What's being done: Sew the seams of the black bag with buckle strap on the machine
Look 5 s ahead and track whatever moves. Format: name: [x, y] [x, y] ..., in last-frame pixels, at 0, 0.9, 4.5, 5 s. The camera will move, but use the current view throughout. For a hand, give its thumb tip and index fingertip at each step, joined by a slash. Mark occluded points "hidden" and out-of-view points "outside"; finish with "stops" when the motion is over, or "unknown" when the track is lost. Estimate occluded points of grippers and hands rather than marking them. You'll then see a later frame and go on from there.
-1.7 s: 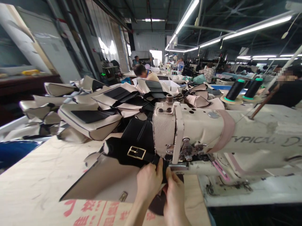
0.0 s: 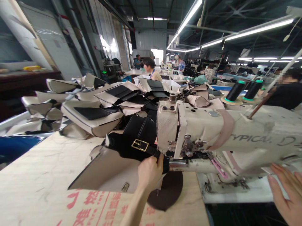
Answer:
black and beige bag with buckle strap: [126, 161] [125, 161] [112, 161] [94, 199]
left hand: [160, 157]/[157, 165] [161, 157]/[157, 167] [116, 174]/[130, 159] [114, 206]/[131, 183]

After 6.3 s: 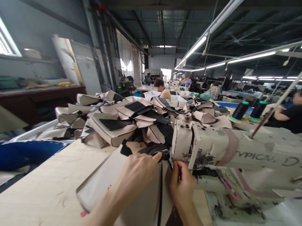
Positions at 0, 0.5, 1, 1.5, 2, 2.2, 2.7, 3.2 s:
black and beige bag with buckle strap: [130, 185] [136, 187] [139, 188] [138, 189] [141, 182] [142, 185] [122, 202] [132, 200]
left hand: [152, 164]/[159, 159] [150, 170]/[157, 163] [150, 167]/[159, 161] [148, 175]/[158, 165] [153, 173]/[162, 163] [155, 170]/[162, 160] [133, 192]/[146, 177] [138, 181]/[150, 171]
right hand: [176, 166]/[175, 164] [175, 170]/[173, 165] [177, 167]/[173, 164] [176, 170]/[172, 167] [177, 169]/[175, 166] [177, 168]/[176, 165] [167, 179]/[165, 168] [171, 175]/[167, 175]

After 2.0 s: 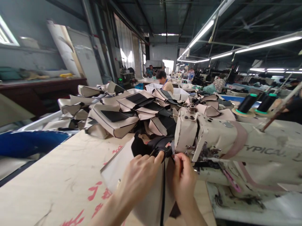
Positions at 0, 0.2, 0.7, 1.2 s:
black and beige bag with buckle strap: [142, 173] [143, 175] [123, 192] [133, 190]
left hand: [154, 164]/[162, 154] [156, 161]/[163, 152] [133, 182]/[147, 168] [138, 171]/[150, 162]
right hand: [178, 161]/[176, 157] [178, 160]/[177, 156] [167, 170]/[165, 159] [172, 166]/[168, 166]

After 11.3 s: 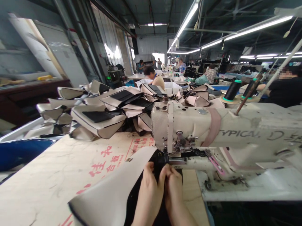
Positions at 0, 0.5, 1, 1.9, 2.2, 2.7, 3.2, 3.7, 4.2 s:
black and beige bag with buckle strap: [130, 191] [134, 185] [136, 177] [133, 183] [133, 183] [133, 183] [133, 182] [136, 180] [137, 182]
left hand: [165, 172]/[157, 167] [166, 157]/[159, 154] [163, 156]/[158, 156] [163, 155]/[158, 157] [163, 155]/[158, 157] [163, 155]/[157, 158] [163, 155]/[157, 159] [161, 151]/[159, 150] [162, 152]/[159, 150]
right hand: [166, 165]/[163, 167] [166, 163]/[161, 164] [165, 161]/[161, 161] [167, 159]/[164, 164] [166, 159]/[162, 166] [256, 181]/[260, 168] [260, 177]/[264, 164] [257, 176]/[264, 163] [255, 175]/[264, 162]

